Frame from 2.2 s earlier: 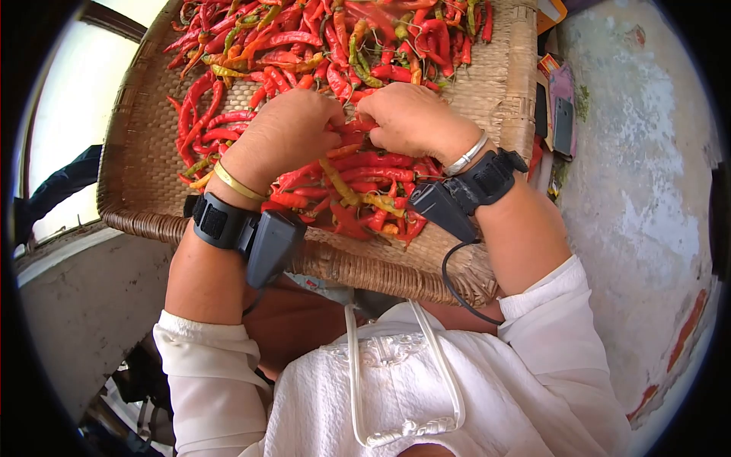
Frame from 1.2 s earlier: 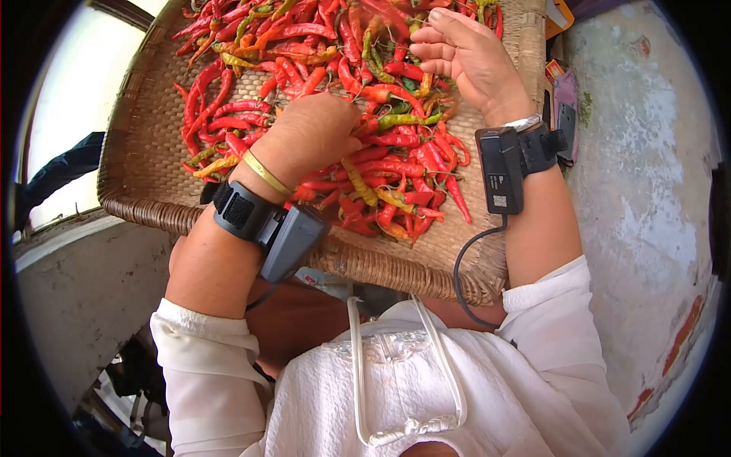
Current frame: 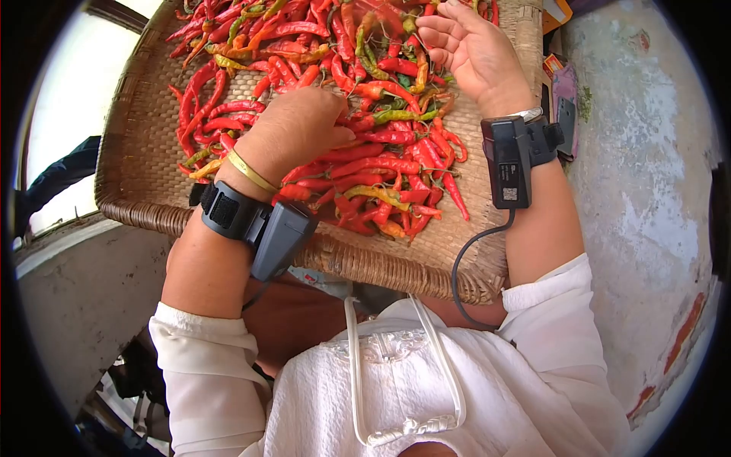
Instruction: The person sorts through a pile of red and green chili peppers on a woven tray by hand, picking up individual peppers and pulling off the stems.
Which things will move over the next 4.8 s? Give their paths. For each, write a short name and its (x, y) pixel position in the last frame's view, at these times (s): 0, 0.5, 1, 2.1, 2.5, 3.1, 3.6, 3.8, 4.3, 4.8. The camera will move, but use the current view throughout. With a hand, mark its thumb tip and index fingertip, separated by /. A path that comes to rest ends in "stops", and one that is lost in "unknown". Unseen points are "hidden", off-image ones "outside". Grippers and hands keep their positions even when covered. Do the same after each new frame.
red chili pepper: (361, 123) (355, 119) (358, 87) hidden hidden hidden hidden hidden hidden hidden
tapered red chili pepper: hidden hidden hidden hidden (331, 101) (346, 67) (352, 134) (381, 132) hidden hidden
left hand: (342, 134)/(335, 119) (335, 129)/(330, 121) (345, 92)/(344, 73) (312, 88)/(302, 89) (317, 91)/(312, 70) (344, 73)/(343, 53) (367, 90)/(368, 84) (371, 96)/(368, 87) (361, 111)/(357, 101) (335, 99)/(329, 80)
right hand: (460, 2)/(443, 11) (367, 128)/(359, 109) (364, 106)/(369, 100) (359, 81)/(358, 79) (356, 94)/(356, 88) (348, 95)/(349, 88) (365, 55)/(359, 77) (367, 65)/(369, 89) (411, 22)/(397, 32) (440, 6)/(426, 13)

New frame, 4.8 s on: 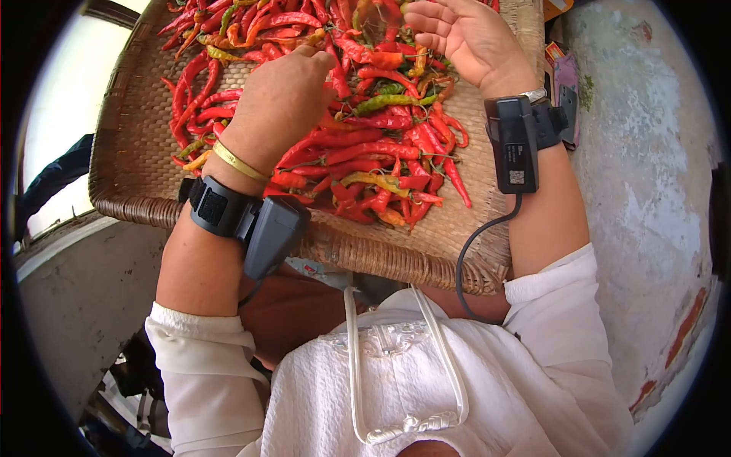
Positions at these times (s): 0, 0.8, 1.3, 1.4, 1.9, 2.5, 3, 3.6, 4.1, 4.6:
wrinkled green chili pepper: (392, 102) (377, 120) (378, 98) (381, 86) hidden hidden hidden hidden hidden hidden
slender orange chili pepper: (326, 128) (326, 128) (326, 128) (326, 128) (326, 128) (326, 128) (326, 128) (326, 128) (326, 128) (353, 111)
left hand: (330, 84)/(325, 64) (337, 122)/(330, 113) (357, 101)/(357, 82) (361, 105)/(362, 85) (344, 113)/(335, 105) (332, 123)/(328, 118) (341, 87)/(340, 82) (361, 46)/(361, 25) (350, 94)/(345, 79) (332, 125)/(324, 116)
right hand: outside (389, 136)/(385, 112) (382, 108)/(389, 100) (380, 94)/(383, 88) outside (359, 98)/(355, 86) (359, 106)/(356, 89) (346, 66)/(350, 65) outside (354, 47)/(352, 54)

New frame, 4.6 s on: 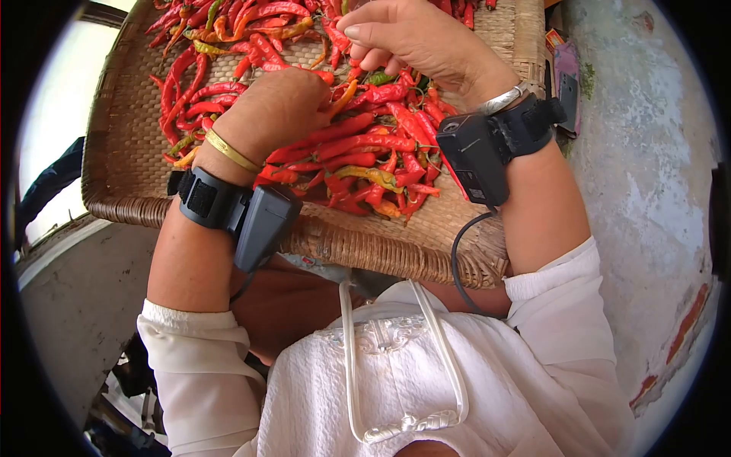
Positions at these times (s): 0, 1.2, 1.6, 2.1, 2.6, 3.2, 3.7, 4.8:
red chili pepper: hidden hidden (320, 85) (346, 56) (349, 42) hidden hidden hidden
left hand: (322, 115)/(314, 106) (319, 81)/(315, 50) (303, 90)/(303, 76) (326, 64)/(327, 50) (327, 59)/(328, 29) (322, 77)/(330, 56) (340, 38)/(345, 30) (319, 89)/(325, 58)
right hand: (341, 32)/(340, 40) outside (345, 46)/(344, 46) (339, 72)/(338, 62) (367, 20)/(375, 41) outside/(358, 12) (337, 74)/(334, 69) outside

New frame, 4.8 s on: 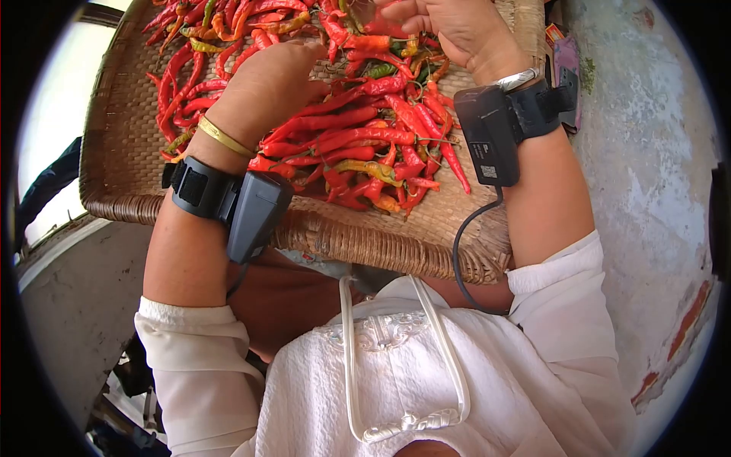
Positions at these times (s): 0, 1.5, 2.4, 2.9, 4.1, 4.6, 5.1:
glossy red chili pepper: hidden hidden hidden hidden (350, 43) (334, 67) (349, 36)
left hand: (317, 82)/(322, 52) (335, 115)/(339, 87) (322, 18)/(324, 24) outside (370, 76)/(358, 59) (357, 92)/(348, 92) (340, 48)/(342, 18)
right hand: outside outside (327, 68)/(338, 74) (361, 56)/(375, 47) (357, 22)/(357, 26) (369, 28)/(374, 33) (369, 56)/(371, 43)

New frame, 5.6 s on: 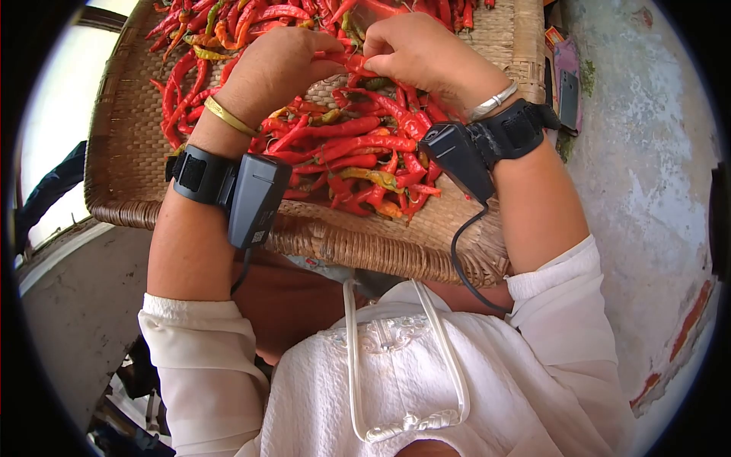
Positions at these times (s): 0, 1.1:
left hand: (338, 68)/(333, 54) (322, 146)/(319, 131)
right hand: (370, 62)/(372, 58) (372, 160)/(373, 142)

